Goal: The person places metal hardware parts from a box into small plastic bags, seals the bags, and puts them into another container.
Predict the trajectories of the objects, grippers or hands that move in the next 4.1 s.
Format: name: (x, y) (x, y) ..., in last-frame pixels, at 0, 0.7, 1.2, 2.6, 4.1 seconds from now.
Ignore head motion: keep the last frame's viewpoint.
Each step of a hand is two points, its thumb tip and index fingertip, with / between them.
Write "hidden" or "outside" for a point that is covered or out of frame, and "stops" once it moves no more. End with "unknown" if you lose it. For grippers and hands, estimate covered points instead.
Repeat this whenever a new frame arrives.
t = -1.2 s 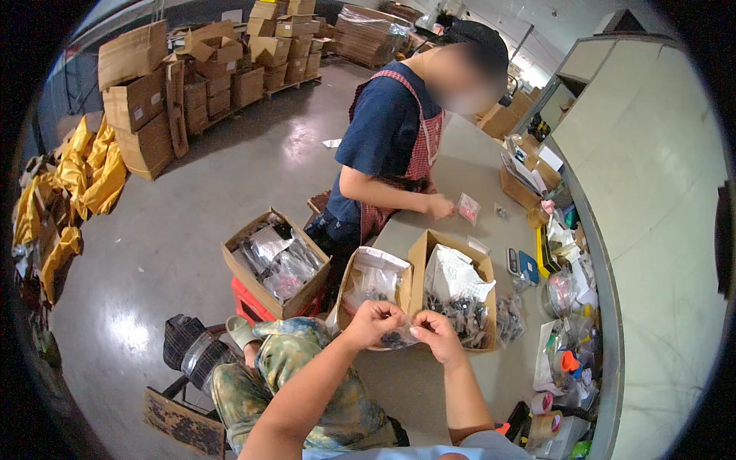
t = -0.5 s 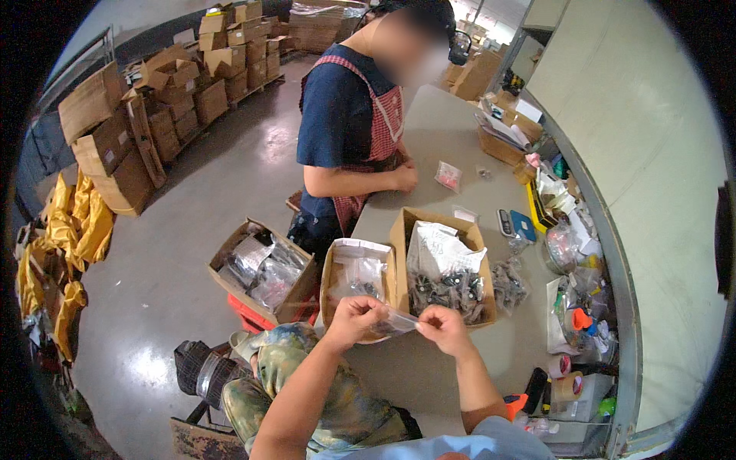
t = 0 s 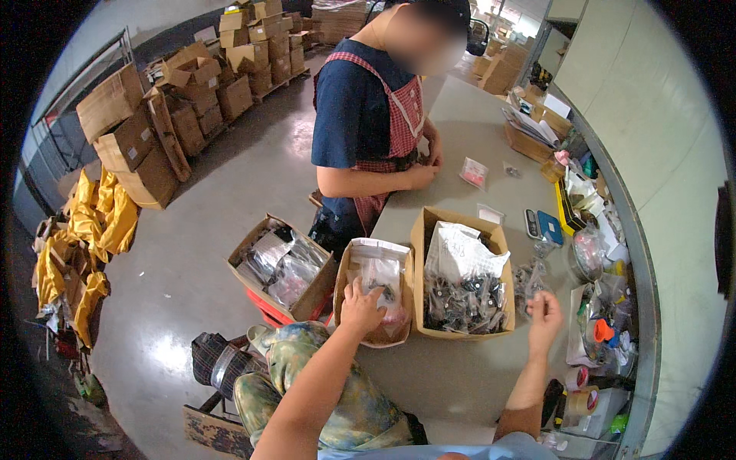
small clear zip bag: hidden (369, 282) (392, 323) (398, 325) (404, 334)
small packet of dark metal hardware parts: hidden hidden hidden (507, 286) (415, 328)
left hand: (383, 309)/(379, 291) (372, 279)/(370, 274) (401, 315)/(387, 311) (406, 336)/(402, 318) (417, 354)/(421, 340)
right hand: (534, 296)/(534, 295) (450, 326)/(453, 322) (415, 338)/(419, 329) (511, 281)/(512, 288) (414, 337)/(411, 324)

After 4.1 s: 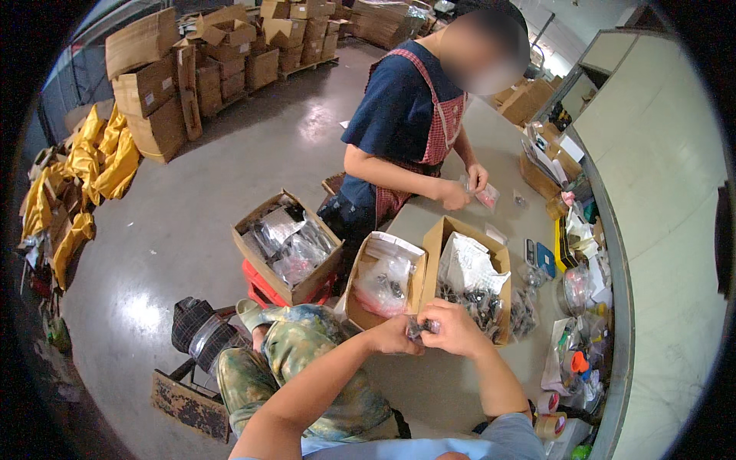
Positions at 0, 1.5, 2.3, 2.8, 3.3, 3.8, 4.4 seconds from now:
small clear zip bag: (413, 331) (396, 337) (411, 323) (413, 322) (414, 320) (498, 335) (527, 311)
left hand: (420, 353)/(425, 339) (414, 325)/(427, 301) (414, 306)/(413, 307) (415, 308)/(414, 310) (412, 304)/(411, 306) (397, 319)/(392, 316) (401, 326)/(402, 316)
right hand: (425, 335)/(423, 322) (411, 334)/(414, 329) (419, 319)/(425, 315) (422, 317)/(426, 315) (429, 323)/(433, 323) (522, 329)/(518, 329) (466, 329)/(470, 330)

